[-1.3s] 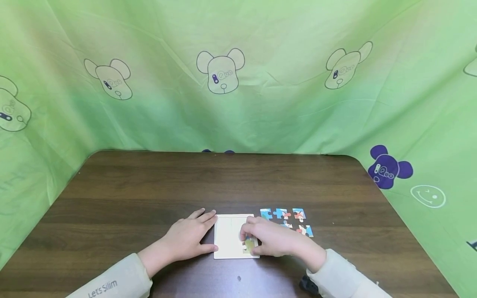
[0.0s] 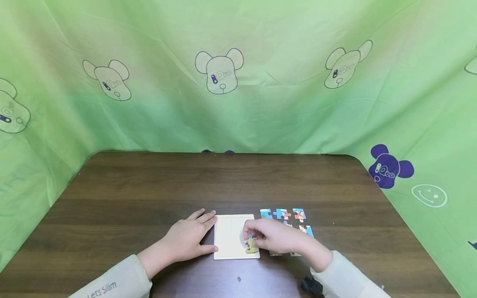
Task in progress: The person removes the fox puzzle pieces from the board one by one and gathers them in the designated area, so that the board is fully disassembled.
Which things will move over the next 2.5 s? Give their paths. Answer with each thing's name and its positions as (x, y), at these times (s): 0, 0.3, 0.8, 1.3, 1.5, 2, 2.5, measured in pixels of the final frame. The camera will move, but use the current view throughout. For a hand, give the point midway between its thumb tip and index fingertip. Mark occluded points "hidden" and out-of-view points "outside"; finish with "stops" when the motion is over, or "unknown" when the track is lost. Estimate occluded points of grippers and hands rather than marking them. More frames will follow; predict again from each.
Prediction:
yellow-green corner puzzle piece: (252, 245) (258, 243) (269, 242) (281, 241) (287, 242) (300, 238) (311, 243)
right hand: (264, 242) (270, 240) (281, 239) (292, 237) (297, 238) (310, 235) (320, 240)

